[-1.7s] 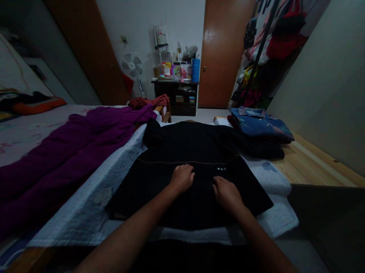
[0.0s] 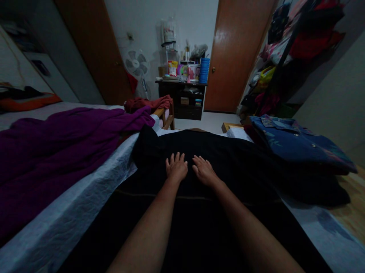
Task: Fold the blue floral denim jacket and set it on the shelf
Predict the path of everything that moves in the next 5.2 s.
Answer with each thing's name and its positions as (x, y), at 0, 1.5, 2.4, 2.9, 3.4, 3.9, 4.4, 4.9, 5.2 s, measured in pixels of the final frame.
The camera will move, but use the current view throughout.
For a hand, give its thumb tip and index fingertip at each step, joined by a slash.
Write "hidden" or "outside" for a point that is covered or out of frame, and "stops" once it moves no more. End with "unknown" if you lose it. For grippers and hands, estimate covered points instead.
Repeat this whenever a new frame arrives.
black jacket with tan seam: (194, 190) (194, 190) (194, 190) (194, 190) (195, 187) (193, 183) stops
left hand: (187, 162)/(184, 154) (201, 154)/(197, 146) (186, 141)/(182, 136) (193, 143)/(188, 137) unknown
right hand: (194, 167)/(192, 159) (205, 144)/(209, 139) (205, 144)/(211, 140) (203, 140)/(210, 136) (217, 137)/(217, 137) (219, 135)/(218, 134) (204, 138)/(212, 137) (208, 138)/(214, 136) (201, 144)/(208, 138)

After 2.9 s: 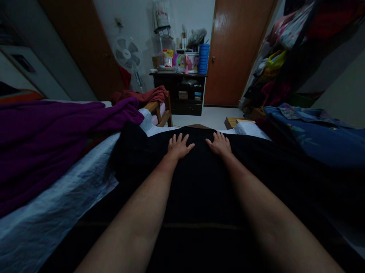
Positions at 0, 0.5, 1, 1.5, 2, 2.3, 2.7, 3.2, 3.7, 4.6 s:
right hand: (206, 139)/(214, 133) (223, 135)/(222, 135) (226, 132)/(224, 131) (207, 137)/(217, 135) (212, 137)/(219, 133) (204, 144)/(212, 136) (209, 140)/(216, 135) (212, 136)/(220, 133) (203, 149)/(207, 142) (192, 156)/(197, 146)

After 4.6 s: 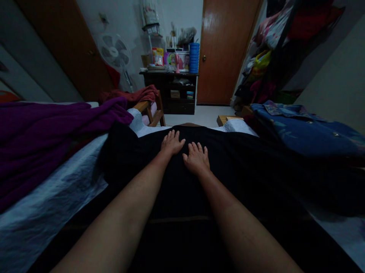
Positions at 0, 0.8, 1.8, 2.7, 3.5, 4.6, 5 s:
left hand: (184, 139)/(178, 132) (179, 140)/(175, 134) (166, 163)/(159, 153) (175, 198)/(164, 179) (204, 259)/(203, 220) outside/(168, 232) unknown
right hand: (184, 154)/(188, 144) (186, 153)/(189, 144) (203, 156)/(211, 148) (206, 181)/(213, 167) (210, 239)/(209, 209) (202, 255)/(209, 215) (234, 255)/(240, 218)

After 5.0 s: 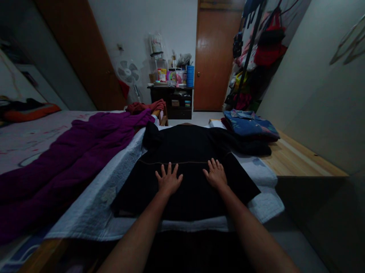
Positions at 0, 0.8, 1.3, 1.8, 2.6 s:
right hand: (204, 170)/(209, 161) (198, 194)/(197, 181) (209, 189)/(215, 176) (217, 182)/(214, 176) (243, 147)/(244, 146)

